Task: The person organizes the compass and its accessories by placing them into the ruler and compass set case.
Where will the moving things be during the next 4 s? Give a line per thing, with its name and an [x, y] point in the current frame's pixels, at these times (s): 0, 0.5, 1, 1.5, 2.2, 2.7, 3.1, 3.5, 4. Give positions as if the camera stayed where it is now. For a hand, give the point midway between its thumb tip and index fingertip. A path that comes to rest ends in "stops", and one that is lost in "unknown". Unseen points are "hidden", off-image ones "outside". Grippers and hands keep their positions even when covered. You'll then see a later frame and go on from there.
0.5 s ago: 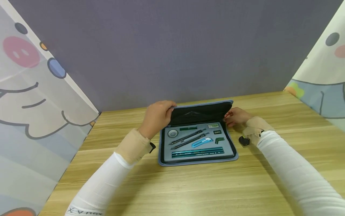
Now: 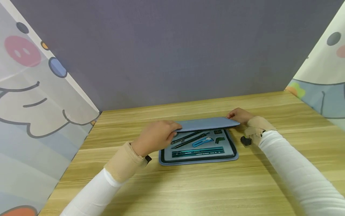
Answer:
left hand: [178, 132] [181, 149] [184, 144] stops

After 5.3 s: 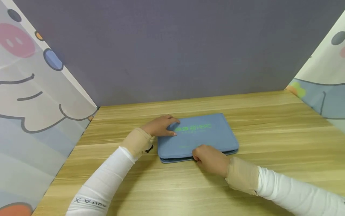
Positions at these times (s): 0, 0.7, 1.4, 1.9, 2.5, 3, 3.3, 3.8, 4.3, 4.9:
blue zippered compass set case: [197, 137] [194, 137] [190, 134] [192, 132] stops
left hand: [178, 130] [174, 135] [178, 143] [180, 143] [190, 143] stops
right hand: [202, 162] [210, 157] [216, 137] [216, 131] [217, 134] [223, 143] [225, 153] [220, 166] [196, 169] [175, 171]

